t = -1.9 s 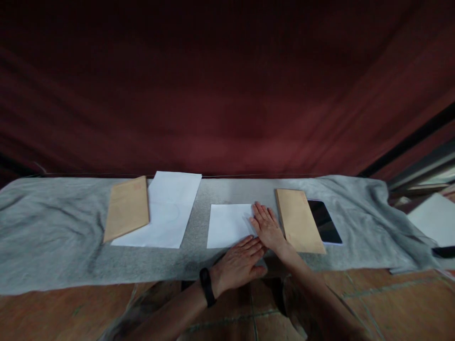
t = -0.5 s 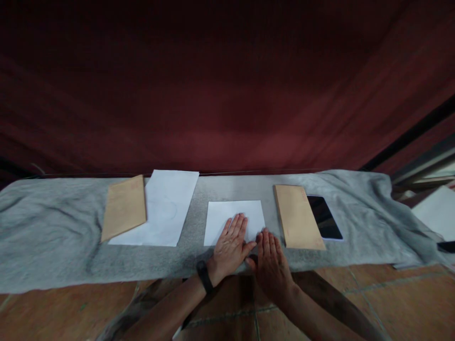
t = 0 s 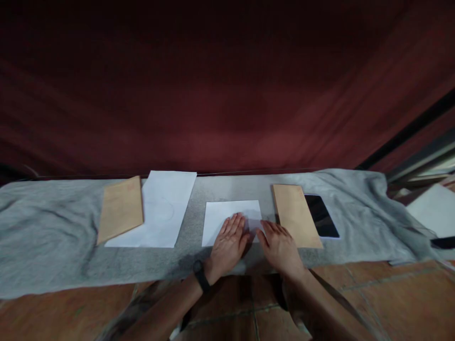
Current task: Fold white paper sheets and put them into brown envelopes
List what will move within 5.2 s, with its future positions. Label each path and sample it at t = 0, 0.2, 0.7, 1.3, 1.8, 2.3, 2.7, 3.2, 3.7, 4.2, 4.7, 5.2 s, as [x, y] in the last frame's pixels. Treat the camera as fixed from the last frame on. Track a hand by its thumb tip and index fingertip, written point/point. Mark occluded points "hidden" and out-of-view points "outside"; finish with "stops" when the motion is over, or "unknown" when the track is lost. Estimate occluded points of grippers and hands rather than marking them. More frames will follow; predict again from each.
left hand: [248, 237]/[245, 218] [239, 226]/[239, 210] [232, 221]/[228, 205] [236, 227]/[227, 209] [231, 225]/[228, 210] [216, 220]/[209, 206] [231, 228]/[232, 211] [223, 221]/[218, 207] [232, 227]/[234, 210] [242, 238]/[239, 219] [251, 272]/[246, 242] [211, 220]/[209, 206]
right hand: [257, 233]/[257, 225] [245, 227]/[244, 213] [238, 219]/[241, 205] [246, 220]/[250, 203] [240, 223]/[241, 208] [249, 220]/[257, 205] [235, 225]/[234, 211] [243, 221]/[249, 205] [235, 223]/[235, 208] [235, 218]/[233, 206] [235, 219]/[234, 206] [227, 243]/[227, 222]

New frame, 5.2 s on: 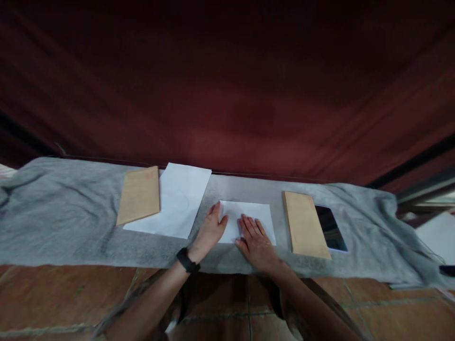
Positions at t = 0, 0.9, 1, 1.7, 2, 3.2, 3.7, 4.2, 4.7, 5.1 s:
folded white paper sheet: [244, 223] [261, 206] [257, 208] [242, 225] [242, 225] [242, 226] [238, 228] [245, 215] [248, 216] [247, 219]
left hand: [225, 216]/[223, 203] [241, 217]/[237, 206] [237, 218]/[232, 203] [224, 216]/[225, 201] [243, 229]/[246, 212] [227, 212]/[228, 202] [220, 210]/[219, 213] [217, 209]/[219, 207] [230, 214]/[232, 214] [229, 218]/[230, 209]
right hand: [238, 240]/[239, 220] [279, 207]/[270, 201] [273, 211]/[268, 205] [272, 225]/[269, 214] [244, 224]/[241, 210] [241, 239]/[243, 220] [234, 257]/[237, 228] [251, 233]/[245, 225] [257, 227]/[262, 219] [261, 232]/[266, 214]

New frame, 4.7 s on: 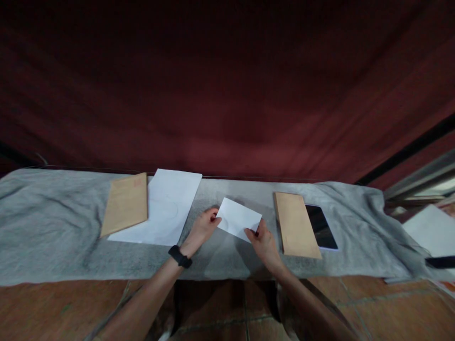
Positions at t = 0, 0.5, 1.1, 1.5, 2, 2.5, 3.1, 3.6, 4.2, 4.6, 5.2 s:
folded white paper sheet: [239, 220] [238, 223] [239, 224] [239, 223] [238, 224] [239, 223] [239, 224] [239, 219] [238, 226] [238, 230] [238, 231]
left hand: [220, 219]/[222, 218] [219, 222]/[221, 213] [235, 228]/[238, 214] [231, 225]/[226, 208] [226, 226]/[223, 209] [228, 232]/[231, 216] [220, 234]/[235, 227] [224, 222]/[230, 212] [227, 222]/[224, 205] [224, 224]/[228, 205] [230, 221]/[233, 209]
right hand: [248, 230]/[253, 222] [252, 235]/[257, 217] [238, 233]/[241, 217] [245, 233]/[252, 216] [249, 235]/[257, 219] [241, 242]/[244, 223] [240, 241]/[244, 224] [246, 233]/[239, 224] [248, 229]/[247, 220] [254, 232]/[249, 223] [236, 237]/[236, 220]

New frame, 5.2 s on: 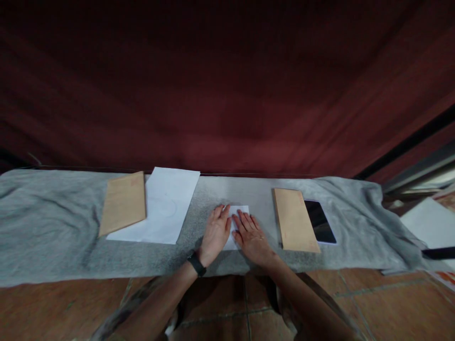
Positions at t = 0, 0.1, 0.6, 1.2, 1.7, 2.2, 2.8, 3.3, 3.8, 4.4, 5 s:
left hand: [229, 218]/[231, 206] [239, 222]/[236, 209] [241, 230]/[235, 210] [243, 245]/[247, 228] [253, 278]/[253, 256] [257, 295]/[259, 259] [245, 280]/[253, 276] [237, 235]/[235, 221] [245, 229]/[244, 215] [259, 255]/[259, 234] [239, 227]/[236, 211]
right hand: [235, 234]/[234, 217] [236, 234]/[234, 218] [243, 233]/[241, 216] [251, 229]/[245, 217] [228, 235]/[222, 224] [225, 224]/[222, 211] [231, 237]/[223, 227] [229, 259]/[226, 240] [242, 259]/[236, 263] [247, 219]/[242, 211] [244, 225]/[244, 209]

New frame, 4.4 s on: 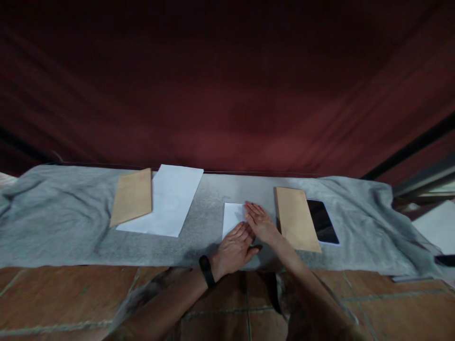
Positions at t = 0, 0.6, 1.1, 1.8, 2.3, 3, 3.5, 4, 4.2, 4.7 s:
left hand: [258, 252]/[259, 231] [239, 223]/[237, 208] [238, 225]/[236, 207] [243, 231]/[239, 210] [239, 232]/[238, 210] [236, 227]/[229, 209] [243, 236]/[236, 214] [234, 229]/[232, 212] [231, 225]/[231, 209] [236, 223]/[230, 206]

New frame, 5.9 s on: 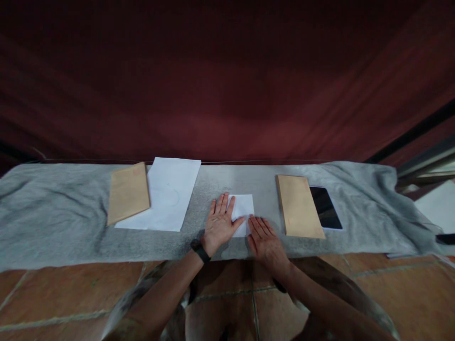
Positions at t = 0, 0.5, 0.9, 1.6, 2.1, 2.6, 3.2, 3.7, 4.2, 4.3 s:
left hand: [243, 218]/[234, 198] [243, 218]/[234, 199] [243, 218]/[244, 207] [231, 204]/[231, 202] [233, 215]/[229, 199] [248, 226]/[246, 210] [260, 267]/[263, 239] [246, 222]/[244, 204] [247, 217]/[240, 200] [247, 218]/[241, 200]
right hand: [250, 237]/[247, 222] [258, 219]/[255, 210] [254, 209]/[249, 209] [253, 204]/[252, 198] [256, 207]/[255, 197] [255, 208]/[254, 196] [246, 212]/[241, 200] [245, 215]/[241, 200] [243, 224]/[241, 207] [242, 229]/[241, 211]

